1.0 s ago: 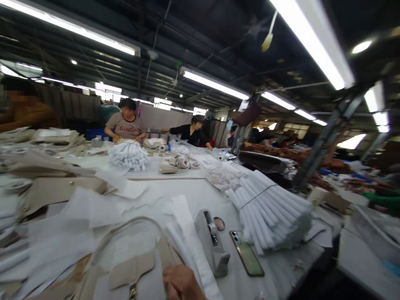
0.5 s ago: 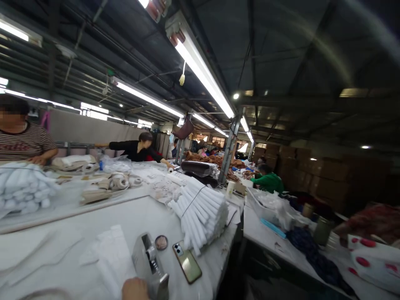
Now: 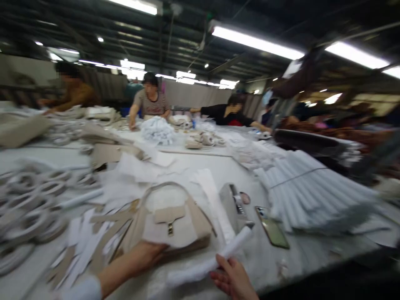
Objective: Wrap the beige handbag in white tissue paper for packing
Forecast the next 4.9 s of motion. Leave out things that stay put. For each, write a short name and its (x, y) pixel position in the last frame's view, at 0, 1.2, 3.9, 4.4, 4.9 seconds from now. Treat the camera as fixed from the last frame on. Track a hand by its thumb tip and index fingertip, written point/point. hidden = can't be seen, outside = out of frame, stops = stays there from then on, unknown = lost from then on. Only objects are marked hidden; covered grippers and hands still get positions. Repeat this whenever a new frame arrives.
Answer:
white tissue sheet: hidden (165, 234) (157, 239) (155, 236) (150, 225)
white foam roll: (216, 262) (191, 249) hidden hidden hidden
right hand: (214, 251)/(216, 257) (186, 250)/(189, 257) (170, 244)/(161, 229) (170, 248)/(161, 232) (171, 252)/(159, 227)

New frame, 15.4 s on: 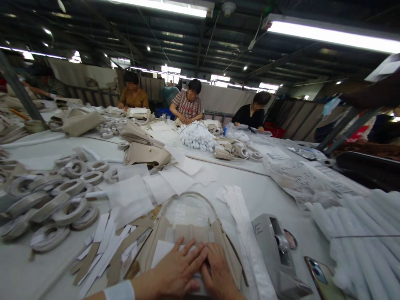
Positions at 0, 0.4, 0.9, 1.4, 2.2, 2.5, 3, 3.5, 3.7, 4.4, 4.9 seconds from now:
thin white tissue strip: hidden (203, 213) (201, 207) (199, 211) (212, 211) (223, 218) (223, 258) (215, 260) (216, 259) (222, 246) (218, 250)
left hand: (198, 283)/(207, 248) (197, 286)/(206, 255) (198, 283)/(206, 252) (198, 286)/(206, 254) (198, 288)/(207, 257) (198, 287)/(207, 256) (197, 287)/(208, 257) (197, 287)/(209, 260) (200, 289)/(209, 263) (196, 278)/(216, 262) unknown
right hand: (205, 259)/(200, 253) (208, 213)/(202, 211) (203, 202)/(202, 203) (199, 211)/(199, 211) (212, 205)/(212, 207) (223, 207)/(222, 213) (230, 263)/(220, 254) (224, 285)/(212, 272) (224, 288)/(213, 274) (219, 246)/(215, 234) unknown

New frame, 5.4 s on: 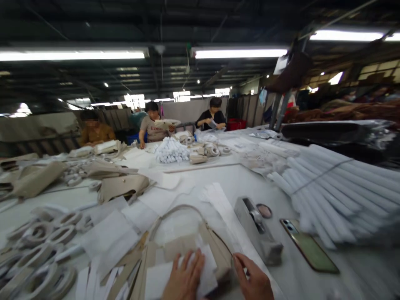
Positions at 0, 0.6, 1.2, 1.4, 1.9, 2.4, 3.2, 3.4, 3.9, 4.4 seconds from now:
thin white tissue strip: (204, 255) outside outside outside (209, 274) (208, 272) (211, 291) (211, 289) (202, 257) (205, 261)
left hand: (206, 295)/(205, 258) (201, 290)/(205, 263) (202, 290)/(207, 264) (203, 292)/(208, 265) (204, 293)/(207, 266) (204, 294)/(202, 259) (204, 298)/(209, 272) (204, 299)/(208, 271) (207, 299)/(208, 265) (211, 297)/(207, 269)
right hand: (235, 262)/(232, 257) outside outside outside (220, 290)/(211, 277) (219, 273)/(212, 278) outside (209, 280)/(201, 266) (208, 283)/(201, 260) (220, 282)/(210, 260)

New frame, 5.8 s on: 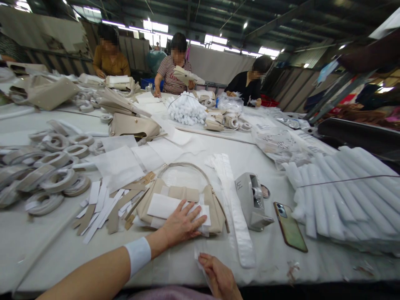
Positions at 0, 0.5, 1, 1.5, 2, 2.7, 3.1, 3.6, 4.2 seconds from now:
thin white tissue strip: (200, 257) (209, 232) (207, 209) (202, 208) (204, 213) stops
left hand: (200, 233)/(205, 216) (197, 233)/(205, 218) (203, 226)/(201, 221) (202, 221)/(203, 219) (203, 221)/(203, 218) (203, 222)/(204, 216) (204, 231)/(203, 211) stops
right hand: (207, 268)/(198, 263) (208, 232)/(206, 237) (210, 221)/(203, 210) (208, 204)/(212, 201) (206, 210)/(203, 205) (206, 206)/(202, 209) (206, 207)/(202, 210) (207, 207)/(203, 211) (210, 201)/(206, 202)

